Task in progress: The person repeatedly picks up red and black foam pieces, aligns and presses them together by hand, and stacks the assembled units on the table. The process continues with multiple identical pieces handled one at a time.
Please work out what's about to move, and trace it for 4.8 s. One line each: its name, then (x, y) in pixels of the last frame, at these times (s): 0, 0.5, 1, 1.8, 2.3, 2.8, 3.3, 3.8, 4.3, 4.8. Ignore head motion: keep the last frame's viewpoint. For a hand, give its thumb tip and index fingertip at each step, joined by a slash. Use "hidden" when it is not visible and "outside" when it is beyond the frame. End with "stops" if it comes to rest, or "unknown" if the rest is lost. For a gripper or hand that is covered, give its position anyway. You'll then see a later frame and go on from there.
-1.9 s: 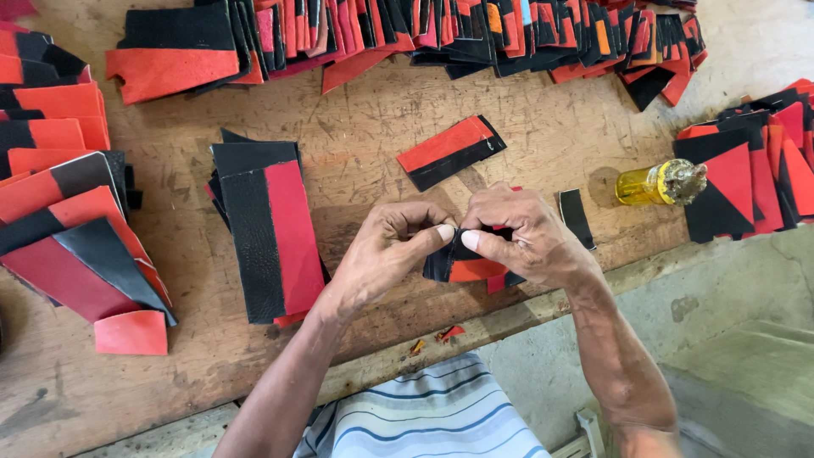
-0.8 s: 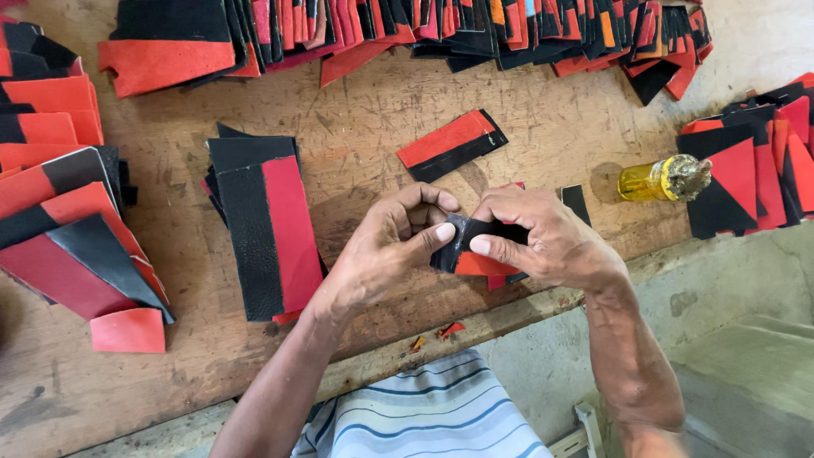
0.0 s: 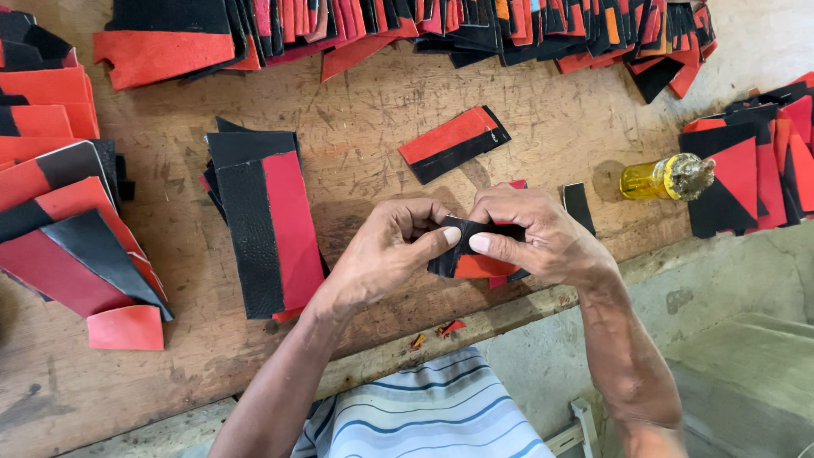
long orange and black foam strip: (481, 253) (485, 256) (486, 249) (496, 256) (496, 256) (503, 270) (501, 255) (441, 285) (284, 232) (278, 222)
left hand: (457, 235)/(451, 245) (457, 238)/(457, 248) (453, 233)/(460, 227) (456, 245)/(465, 227) (445, 223)/(461, 216) (461, 231)/(461, 218) (459, 227)/(463, 199) (413, 249)/(389, 205) (242, 195)/(210, 167) (444, 230)/(445, 198)
right hand: (471, 247)/(480, 241) (476, 250)/(484, 244) (470, 243)/(478, 231) (473, 259)/(493, 248) (466, 242)/(470, 237) (468, 230)/(469, 232) (492, 215)/(490, 228) (451, 292)/(441, 270) (273, 228)/(304, 177) (477, 141)/(516, 106)

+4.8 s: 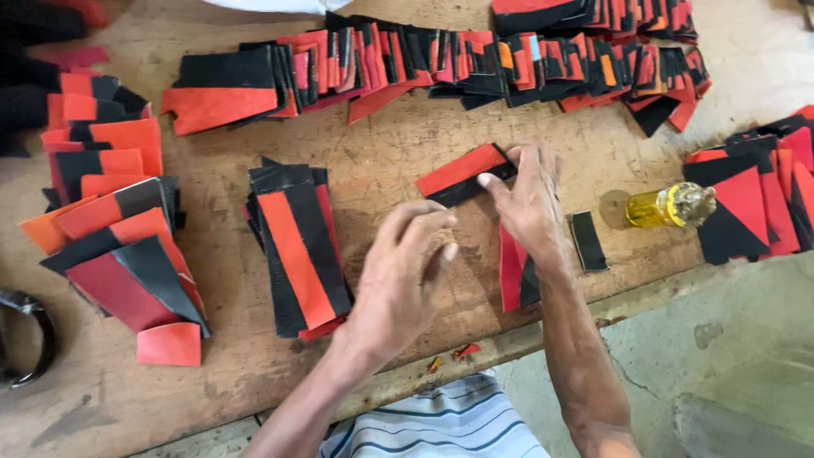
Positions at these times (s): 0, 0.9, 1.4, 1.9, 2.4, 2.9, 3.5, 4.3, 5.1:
orange and black foam strip: (464, 177) (471, 271) (465, 267) (452, 283) (449, 282) (443, 283) (439, 286) (439, 290) (513, 258)
black pentagonal foam piece: hidden (535, 276) (531, 247) (517, 253) (511, 253) (506, 254) (498, 248) (497, 250) (452, 255)
left hand: (449, 248)/(448, 219) (491, 260)/(488, 262) (477, 258)/(483, 241) (477, 257)/(481, 246) (475, 259)/(480, 248) (473, 259)/(477, 248) (471, 268)/(467, 263) (470, 264)/(466, 263) (466, 258)/(458, 236)
right hand: (479, 172)/(513, 142) (527, 283)/(552, 273) (533, 251)/(545, 216) (504, 249)/(510, 227) (496, 249)/(501, 227) (489, 250)/(495, 232) (493, 253)/(494, 231) (485, 257)/(489, 235) (494, 258)/(494, 244)

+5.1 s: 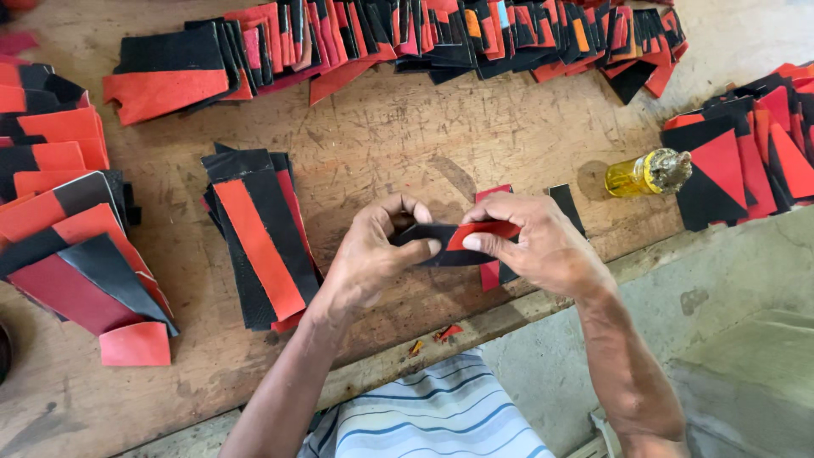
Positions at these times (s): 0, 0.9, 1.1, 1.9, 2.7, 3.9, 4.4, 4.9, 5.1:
orange and black foam strip: (486, 243) (477, 250) (475, 253) (470, 255) (480, 259) (480, 264) (484, 250) (464, 287) (456, 305)
black pentagonal foam piece: (425, 243) (418, 254) (418, 260) (417, 262) (422, 270) (425, 262) (425, 220) (432, 220) (435, 231)
left hand: (439, 245)/(430, 223) (432, 232)/(421, 210) (434, 235)/(421, 214) (435, 238)/(419, 216) (441, 249)/(436, 229) (443, 257)/(452, 246) (440, 234)/(428, 193) (451, 247)/(439, 204) (410, 252)/(393, 204)
right hand: (468, 244)/(468, 228) (457, 235)/(461, 235) (453, 240)/(461, 245) (451, 245)/(459, 245) (458, 275)/(464, 242) (461, 260)/(466, 260) (468, 237)/(472, 233) (471, 236)/(471, 231) (465, 258)/(461, 246)

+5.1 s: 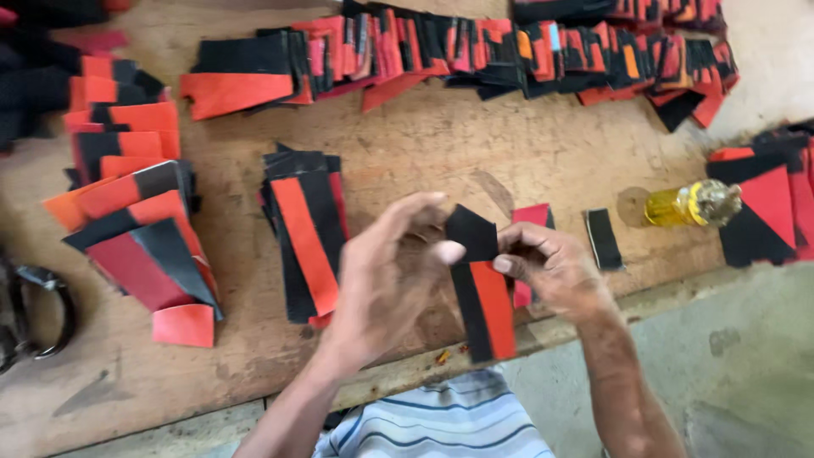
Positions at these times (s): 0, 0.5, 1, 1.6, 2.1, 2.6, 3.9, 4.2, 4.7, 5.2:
orange and black foam strip: (485, 309) (333, 269) (350, 277) (344, 282) stops
black pentagonal foam piece: (471, 234) (300, 179) (315, 180) (314, 197) stops
short fanned bunch of red and black foam pieces: (618, 13) (618, 13) (618, 13) (618, 13) (618, 13) (612, 29) outside (592, 104) (519, 168) (500, 175)
left hand: (446, 251)/(434, 204) (300, 193)/(265, 148) (332, 202)/(288, 147) (358, 206)/(300, 138) (631, 132)/(688, 47) (610, 41)/outside outside (560, 127)/(627, 36) (512, 213)/(552, 117) (540, 345)/(548, 274)
right hand: (497, 266)/(492, 254) (331, 212)/(341, 195) (344, 238)/(354, 196) (405, 255)/(405, 192) (663, 100)/(680, 54) (686, 28)/(692, 65) (732, 9)/outside (686, 98)/(707, 79) (589, 151)/(632, 126) (561, 268)/(604, 225)

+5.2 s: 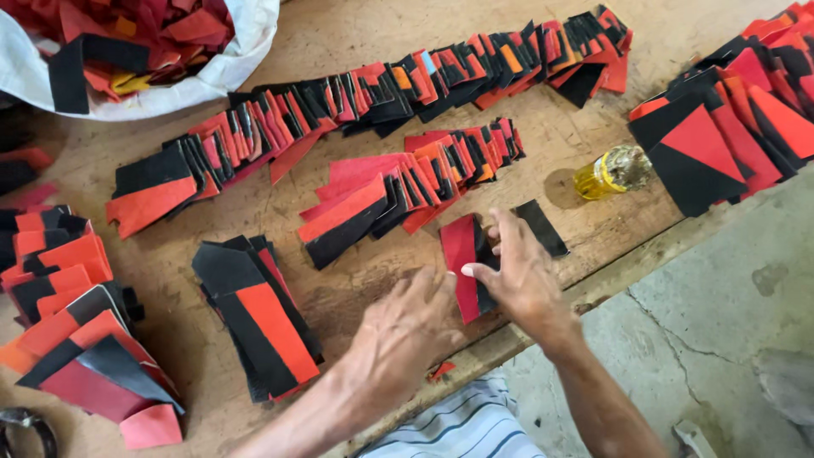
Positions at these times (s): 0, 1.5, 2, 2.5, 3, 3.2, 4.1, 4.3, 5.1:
crimson and black foam piece: (469, 265) (434, 300) (435, 303) (431, 301) (433, 314) (432, 300) (429, 328) (430, 318) (449, 309)
left hand: (457, 338)/(448, 271) (420, 259)/(430, 256) (422, 260)/(430, 257) (420, 263)/(423, 250) (419, 265)/(422, 252) (418, 262)/(420, 245) (408, 248)/(404, 229) (418, 268)/(407, 234) (433, 286)/(432, 253)
right hand: (463, 261)/(497, 208) (437, 265)/(438, 249) (440, 269)/(440, 256) (445, 267)/(442, 251) (438, 267)/(440, 251) (435, 277)/(441, 243) (426, 296)/(434, 265) (430, 297)/(437, 262) (461, 281)/(457, 264)

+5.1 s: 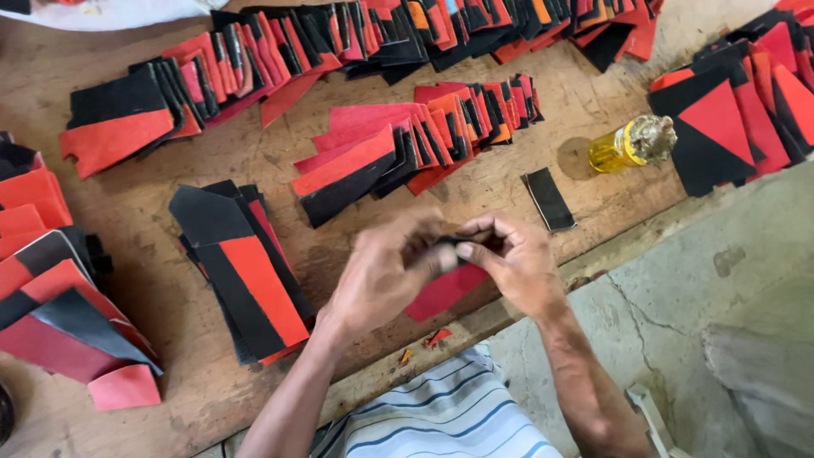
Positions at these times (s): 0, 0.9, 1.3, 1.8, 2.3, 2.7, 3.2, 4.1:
crimson and black foam piece: (445, 279) (419, 290) (418, 287) (420, 288) (421, 287) (421, 290) (426, 291) (421, 298)
small black foam rectangle: (548, 200) (495, 261) (476, 254) (471, 254) (472, 255) (472, 258) (474, 257) (481, 263)
left hand: (433, 254)/(434, 219) (429, 258)/(434, 251) (428, 253)/(436, 246) (428, 253)/(437, 246) (427, 252)/(437, 244) (425, 255)/(434, 246) (427, 263)/(431, 257) (429, 270)/(438, 265)
right hand: (459, 250)/(456, 231) (484, 244)/(480, 222) (457, 243)/(453, 227) (450, 243)/(448, 226) (448, 245)/(447, 230) (450, 248)/(447, 233) stops

